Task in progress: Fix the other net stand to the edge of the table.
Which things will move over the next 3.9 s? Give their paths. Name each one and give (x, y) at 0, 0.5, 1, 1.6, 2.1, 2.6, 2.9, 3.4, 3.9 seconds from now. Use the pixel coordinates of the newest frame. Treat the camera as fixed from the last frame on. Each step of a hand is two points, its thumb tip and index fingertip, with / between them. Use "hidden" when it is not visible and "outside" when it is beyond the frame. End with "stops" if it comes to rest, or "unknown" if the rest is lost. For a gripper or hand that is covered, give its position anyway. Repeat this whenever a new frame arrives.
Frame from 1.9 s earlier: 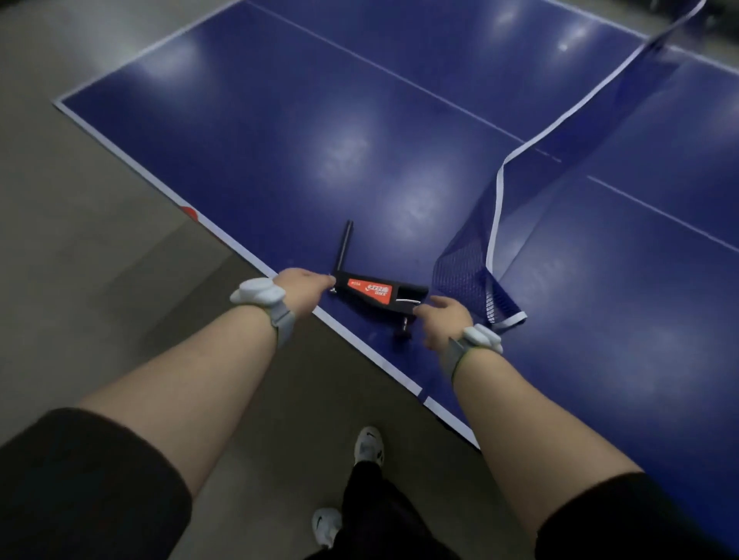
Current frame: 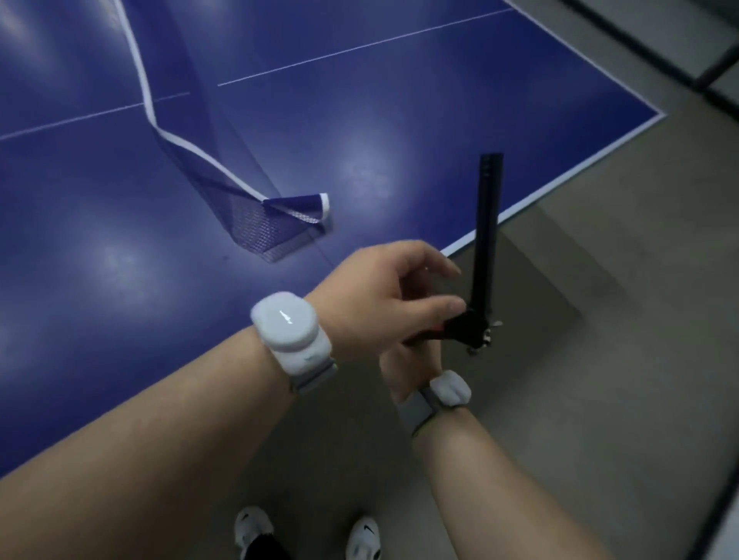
black net stand with orange label: hidden (443, 350) (412, 352) (396, 362) (399, 358) (390, 362) (392, 355) (392, 345) (389, 339)
left hand: (460, 302)/(450, 280) (349, 286)/(370, 264) (357, 277)/(372, 277) (369, 314)/(380, 310) (360, 312)/(372, 306) (354, 315)/(363, 310) (353, 311)/(360, 306) (342, 295)/(375, 271) (342, 256)/(361, 245)

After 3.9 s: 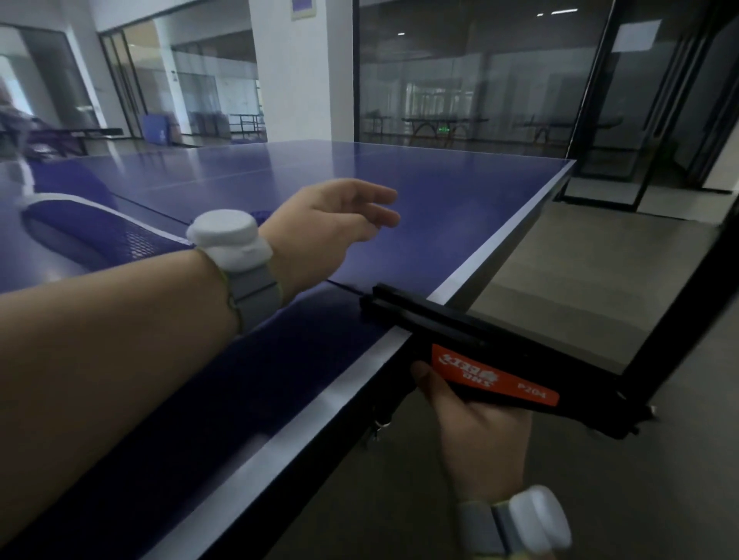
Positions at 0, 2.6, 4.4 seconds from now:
black net stand with orange label: (520, 372) (527, 350) (527, 350)
left hand: (356, 237)/(384, 208) (434, 256)/(443, 267) (433, 260)/(443, 269)
right hand: (409, 371)/(430, 374) (417, 372)/(392, 370) (415, 368)/(384, 364)

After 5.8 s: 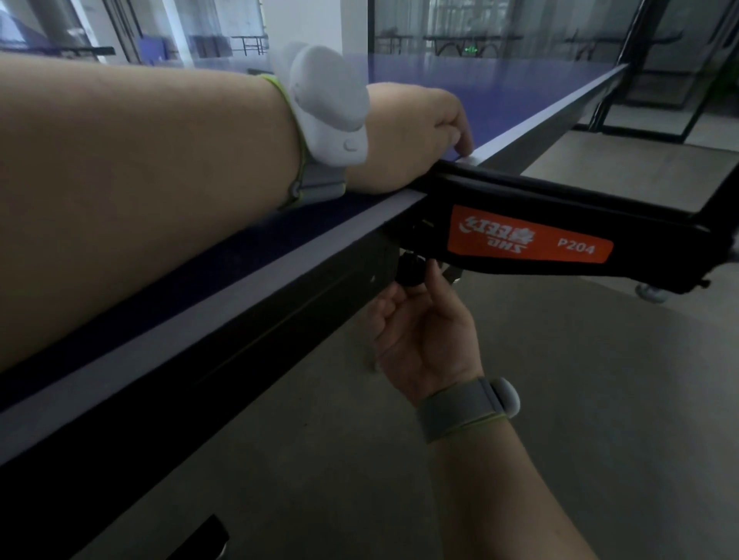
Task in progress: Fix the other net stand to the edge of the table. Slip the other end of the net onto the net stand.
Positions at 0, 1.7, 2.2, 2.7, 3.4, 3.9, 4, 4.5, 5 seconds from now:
blue table tennis net with white trim: hidden hidden hidden (93, 170) (93, 170) (96, 181) (99, 185) (93, 203) (91, 144)

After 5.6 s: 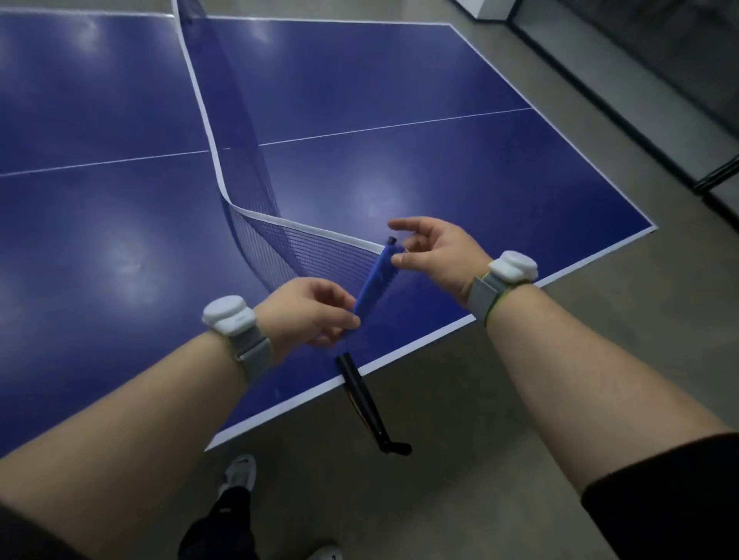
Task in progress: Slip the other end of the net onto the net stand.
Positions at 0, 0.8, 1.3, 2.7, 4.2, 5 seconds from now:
blue table tennis net with white trim: (248, 191) (287, 237) (346, 254) (351, 274) (348, 288) (333, 302)
left hand: (354, 326)/(354, 313) (407, 412)/(401, 400) (409, 433)/(410, 413) (405, 437)/(399, 424) (394, 437)/(390, 433) (383, 433)/(379, 434)
right hand: (394, 261)/(390, 234) (420, 365)/(418, 353) (434, 406)/(439, 378) (432, 412)/(444, 416) (419, 423)/(430, 421) (394, 442)/(407, 441)

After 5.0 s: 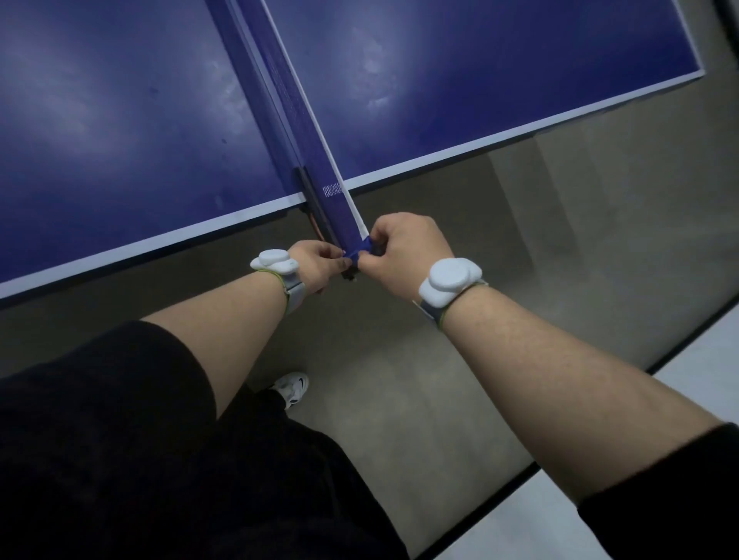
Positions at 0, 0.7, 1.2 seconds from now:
left hand: (348, 259)/(344, 261) (330, 244)/(322, 250) unknown

